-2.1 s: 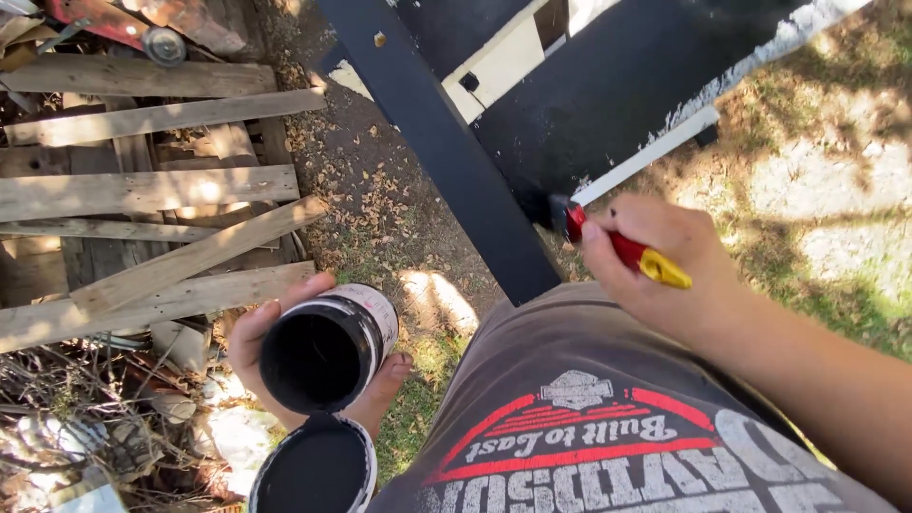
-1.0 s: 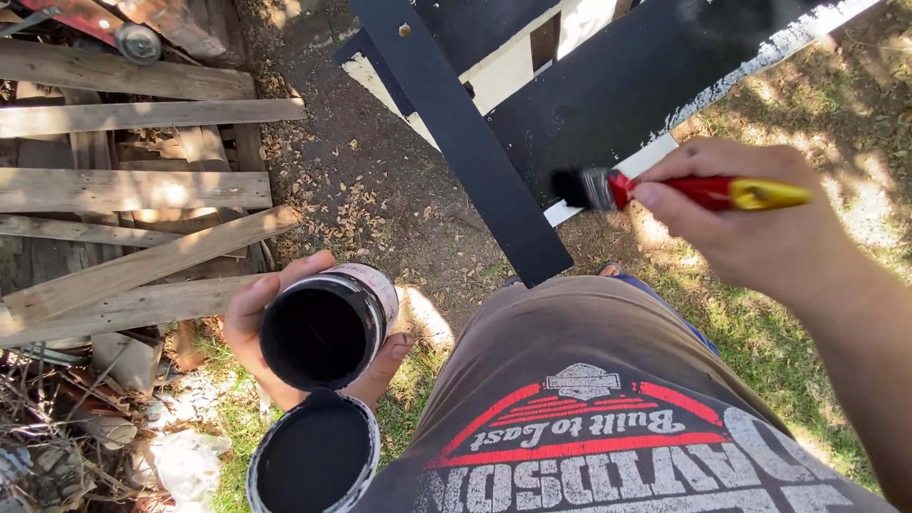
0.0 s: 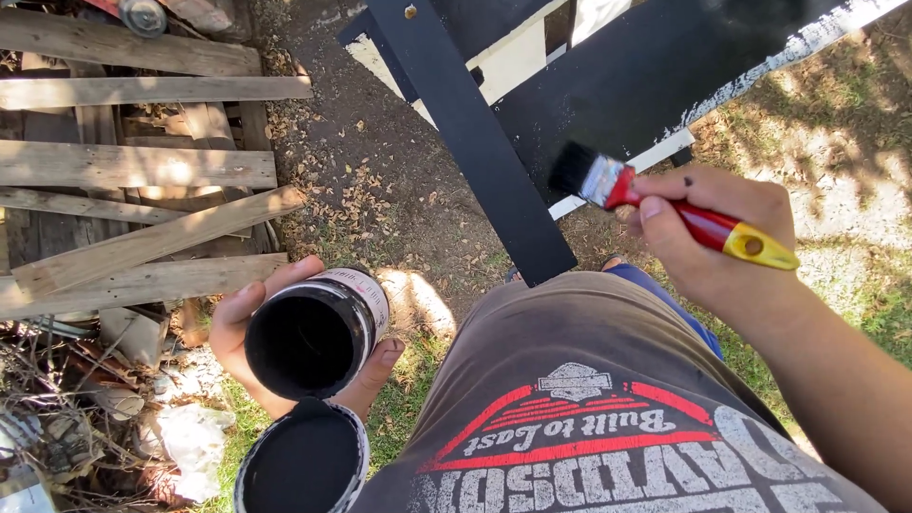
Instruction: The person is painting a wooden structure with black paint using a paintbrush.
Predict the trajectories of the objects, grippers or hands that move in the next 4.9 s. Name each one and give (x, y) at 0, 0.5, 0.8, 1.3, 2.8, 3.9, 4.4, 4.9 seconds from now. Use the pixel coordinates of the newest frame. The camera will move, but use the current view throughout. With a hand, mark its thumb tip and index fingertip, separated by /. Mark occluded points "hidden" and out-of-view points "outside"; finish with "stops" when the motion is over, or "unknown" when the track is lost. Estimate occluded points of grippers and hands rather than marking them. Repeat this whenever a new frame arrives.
red and yellow paintbrush: (670, 208) (662, 211) (671, 204) (701, 218) (686, 221) (651, 179) outside outside
black paint can with hinged lid: (315, 336) (311, 334) (314, 332) (318, 321) (309, 306) (321, 303) (312, 320) (305, 327)
left hand: (394, 337)/(255, 296) (392, 338)/(252, 299) (395, 339)/(257, 293) (395, 340)/(266, 283) (354, 346)/(260, 258) (399, 328)/(273, 245) (389, 341)/(262, 267) (393, 347)/(254, 282)
right hand: (639, 206)/(634, 196) (650, 212)/(635, 211) (665, 208)/(652, 204) (703, 202)/(696, 216) (685, 210)/(680, 233) (646, 180)/(645, 188) outside outside

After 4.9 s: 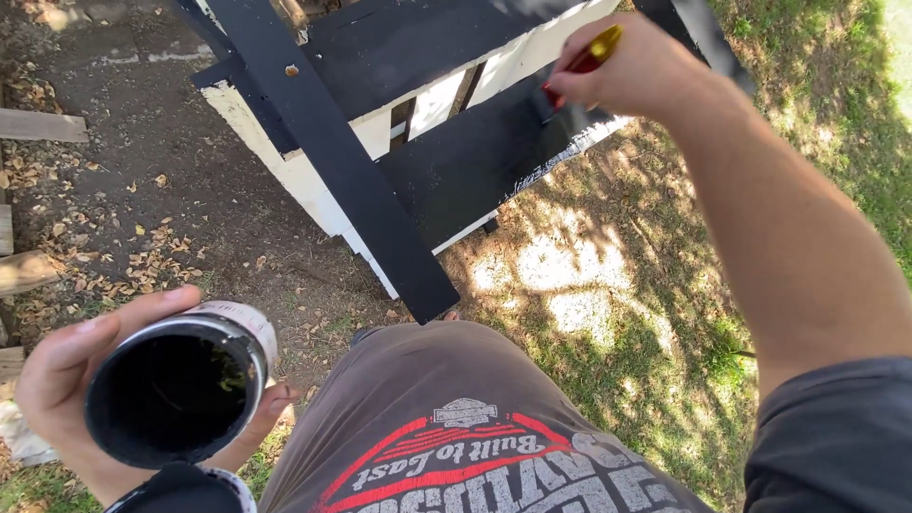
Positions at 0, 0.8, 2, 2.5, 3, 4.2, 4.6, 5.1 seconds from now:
red and yellow paintbrush: (573, 71) (746, 78) (712, 62) (694, 68) (695, 133) (857, 198) (782, 145) (702, 120)
black paint can with hinged lid: (180, 385) (177, 383) (170, 395) (220, 379) (271, 353) (643, 266) (691, 292) (614, 311)
left hand: (291, 398)/(111, 328) (284, 391)/(113, 325) (285, 394)/(111, 334) (318, 388)/(185, 301) (349, 372)/(244, 277) (669, 296)/(639, 215) (720, 313)/(671, 248) (648, 327)/(602, 267)
right hand: (559, 91)/(561, 100) (755, 69)/(734, 71) (711, 51)/(708, 62) (682, 66)/(676, 78) (720, 144)/(714, 139) (855, 221)/(862, 205) (792, 149)/(776, 139) (700, 119)/(679, 124)

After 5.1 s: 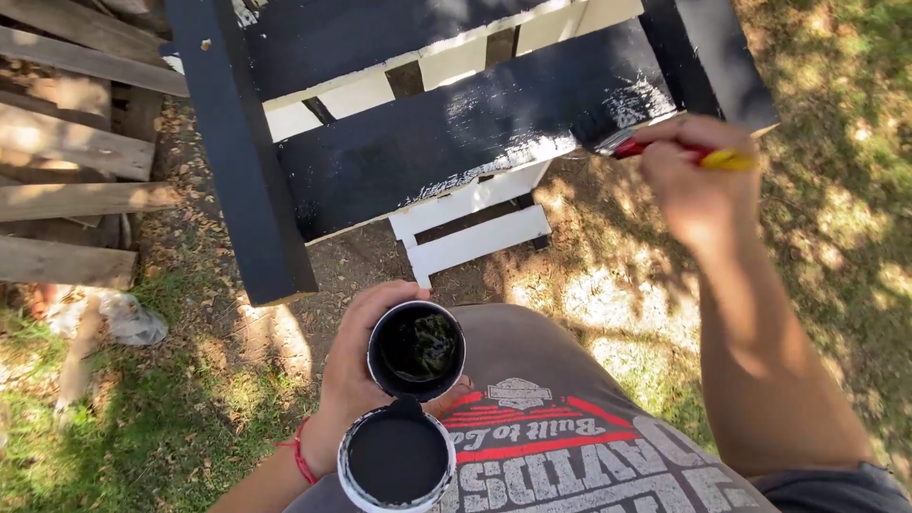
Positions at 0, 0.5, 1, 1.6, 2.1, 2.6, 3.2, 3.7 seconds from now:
red and yellow paintbrush: (658, 147) (434, 104) (561, 91) (571, 149) (604, 176) (584, 190) (595, 189) (639, 142)
black paint can with hinged lid: (418, 351) (295, 347) (291, 358) (286, 355) (275, 348) (293, 340) (301, 332) (291, 328)
left hand: (463, 383)/(421, 296) (316, 388)/(304, 287) (309, 406)/(299, 299) (305, 401)/(296, 294) (295, 389)/(282, 285) (305, 387)/(302, 279) (310, 377)/(318, 272) (296, 384)/(308, 269)
right hand: (655, 146)/(626, 149) (429, 116)/(416, 132) (553, 99)/(546, 101) (584, 140)/(567, 138) (627, 172)/(613, 179) (598, 180)/(583, 184) (603, 180)/(596, 179) (642, 127)/(628, 134)

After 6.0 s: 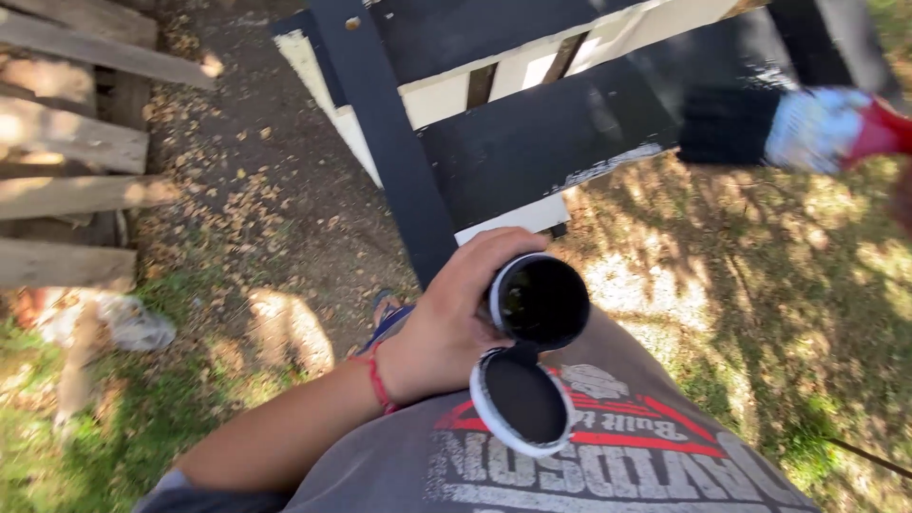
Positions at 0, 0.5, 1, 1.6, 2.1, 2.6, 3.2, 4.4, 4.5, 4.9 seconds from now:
red and yellow paintbrush: hidden hidden (748, 349) (715, 317) (867, 186) (686, 233) (634, 254) (697, 211) (737, 204) (747, 213)
black paint can with hinged lid: (534, 302) (562, 293) (573, 299) (575, 296) (540, 269) (407, 267) (398, 250) (396, 240) stops
left hand: (559, 352)/(544, 244) (582, 321)/(569, 234) (592, 317)/(584, 236) (591, 314)/(581, 231) (560, 304)/(536, 211) (455, 286)/(395, 199) (434, 268)/(387, 181) (448, 273)/(388, 163) (446, 271)/(385, 164) (450, 266)/(387, 161)

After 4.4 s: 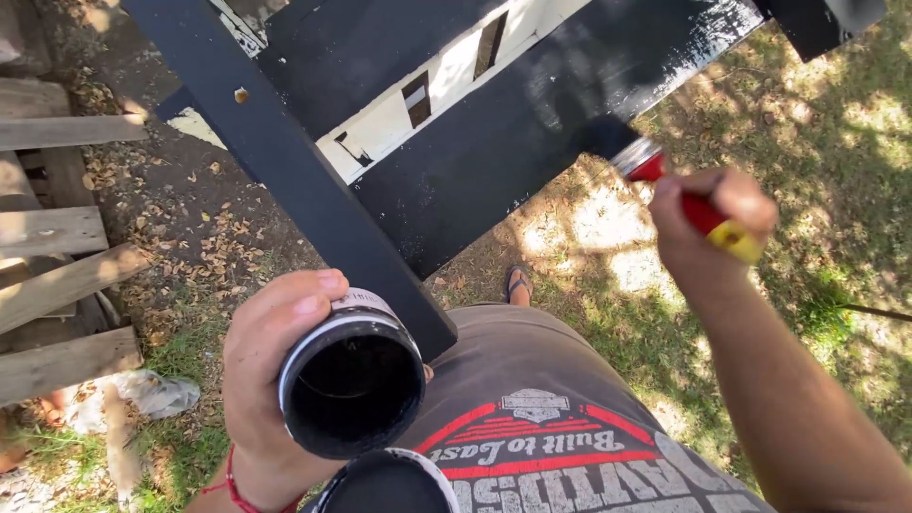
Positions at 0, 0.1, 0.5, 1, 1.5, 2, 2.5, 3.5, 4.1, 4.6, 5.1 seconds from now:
red and yellow paintbrush: (670, 185) (710, 170) (723, 172) (726, 134) (823, 89) (843, 27) (783, 20) outside outside outside (850, 14)
black paint can with hinged lid: (352, 376) (347, 374) (348, 369) (363, 366) (367, 369) (363, 367) (365, 366) (358, 368) (328, 383) stops
left hand: (421, 377)/(315, 304) (419, 373)/(312, 304) (422, 365)/(314, 298) (440, 365)/(329, 294) (446, 365)/(333, 297) (439, 364)/(330, 296) (440, 361)/(329, 294) (434, 361)/(319, 297) (409, 365)/(286, 312) (403, 363)/(278, 311) (403, 360)/(290, 305)
right hand: (681, 182)/(676, 209) (715, 163)/(714, 193) (722, 162)/(706, 183) (729, 132)/(728, 143) (818, 75)/(819, 97) (816, 25)/(821, 31) (774, 23)/(774, 34) outside (785, 11)/(788, 26) outside (832, 23)/(823, 32)

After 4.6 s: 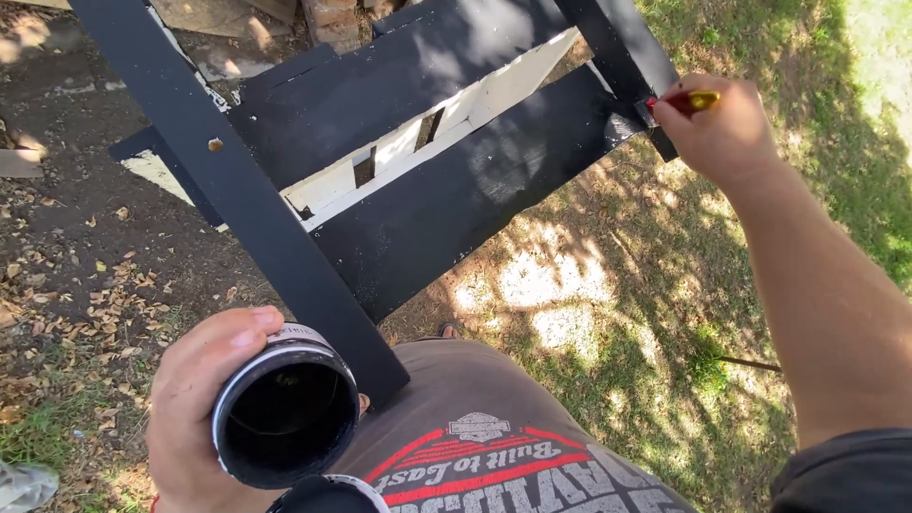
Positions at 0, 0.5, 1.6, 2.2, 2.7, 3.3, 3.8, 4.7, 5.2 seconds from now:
red and yellow paintbrush: (664, 107) (684, 135) (668, 130) (696, 168) (707, 171) (694, 172) (657, 168) (543, 211) (520, 302)
black paint can with hinged lid: (285, 409) (290, 406) (255, 431) (275, 407) (301, 399) (328, 394) (328, 399) (189, 445) (62, 469)
left hand: (364, 390)/(253, 334) (365, 386)/(264, 329) (279, 399)/(221, 357) (296, 372)/(245, 336) (362, 373)/(277, 323) (394, 373)/(305, 317) (364, 380)/(299, 327) (243, 443)/(153, 373) (142, 455)/(28, 387)
right hand: (659, 109)/(659, 114) (675, 140)/(670, 145) (660, 135)/(659, 142) (684, 181)/(684, 173) (693, 195)/(713, 188) (685, 193)/(707, 186) (649, 188)/(656, 190) (539, 214)/(531, 220) (518, 302)/(511, 305)

